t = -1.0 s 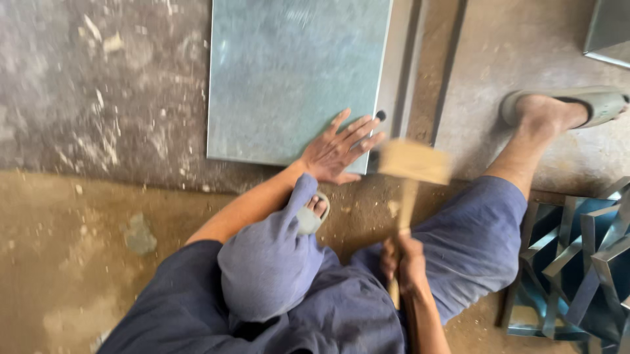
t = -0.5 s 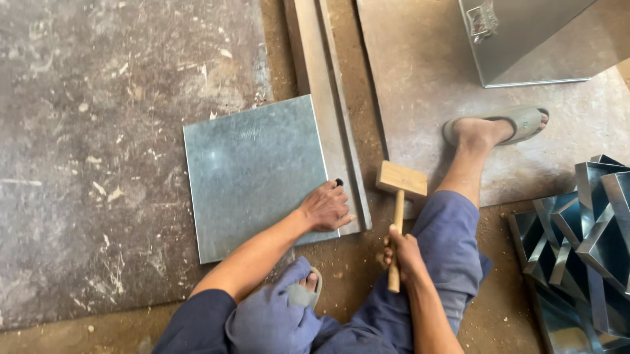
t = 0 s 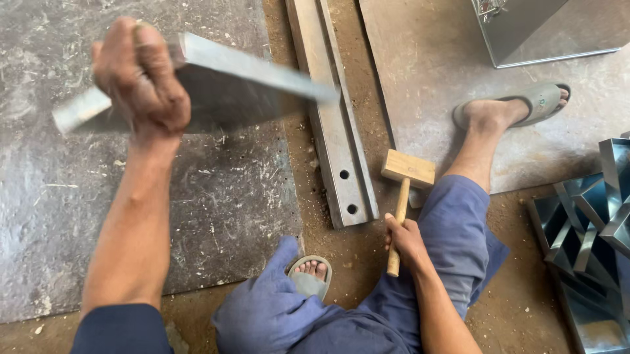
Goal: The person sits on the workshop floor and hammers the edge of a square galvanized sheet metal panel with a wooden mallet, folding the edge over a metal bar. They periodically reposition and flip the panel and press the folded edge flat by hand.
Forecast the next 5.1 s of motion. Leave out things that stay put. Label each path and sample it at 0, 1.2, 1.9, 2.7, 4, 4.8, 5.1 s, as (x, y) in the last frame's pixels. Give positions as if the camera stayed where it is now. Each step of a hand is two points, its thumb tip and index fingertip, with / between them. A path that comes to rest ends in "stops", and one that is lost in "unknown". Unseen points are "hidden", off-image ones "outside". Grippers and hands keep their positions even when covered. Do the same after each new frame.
square galvanized sheet metal panel: (202, 88) (296, 146) (295, 141) (296, 161) (295, 161) stops
wooden mallet: (404, 192) (461, 204) (410, 212) (410, 228) (432, 134) (375, 104) (373, 102)
left hand: (155, 42)/(169, 57) (356, 202)/(357, 197) (348, 203)/(354, 200) (334, 212)/(321, 162) (327, 212)/(316, 160) stops
right hand: (385, 212)/(386, 229) (433, 253)/(422, 271) (411, 254)/(401, 273) (429, 272)/(421, 293) (411, 182)/(402, 198) (381, 139)/(379, 154) (381, 133)/(379, 147)

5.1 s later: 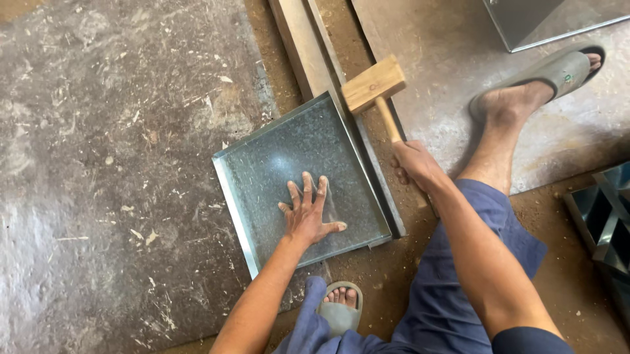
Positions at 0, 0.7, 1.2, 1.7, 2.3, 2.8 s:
square galvanized sheet metal panel: (302, 185) (301, 182) (300, 180) (294, 180) (287, 164) (285, 172)
wooden mallet: (383, 110) (412, 153) (440, 202) (432, 199) (445, 210) (435, 227)
left hand: (344, 231)/(323, 179) (342, 230)/(320, 179) (340, 228)/(319, 178) (286, 267)/(275, 257) (353, 181)/(346, 165) (358, 218)/(355, 215)
right hand: (395, 142)/(395, 157) (413, 198)/(413, 223) (433, 252)/(435, 279) (425, 233)/(427, 253) (446, 246)/(443, 269) (446, 268)/(445, 292)

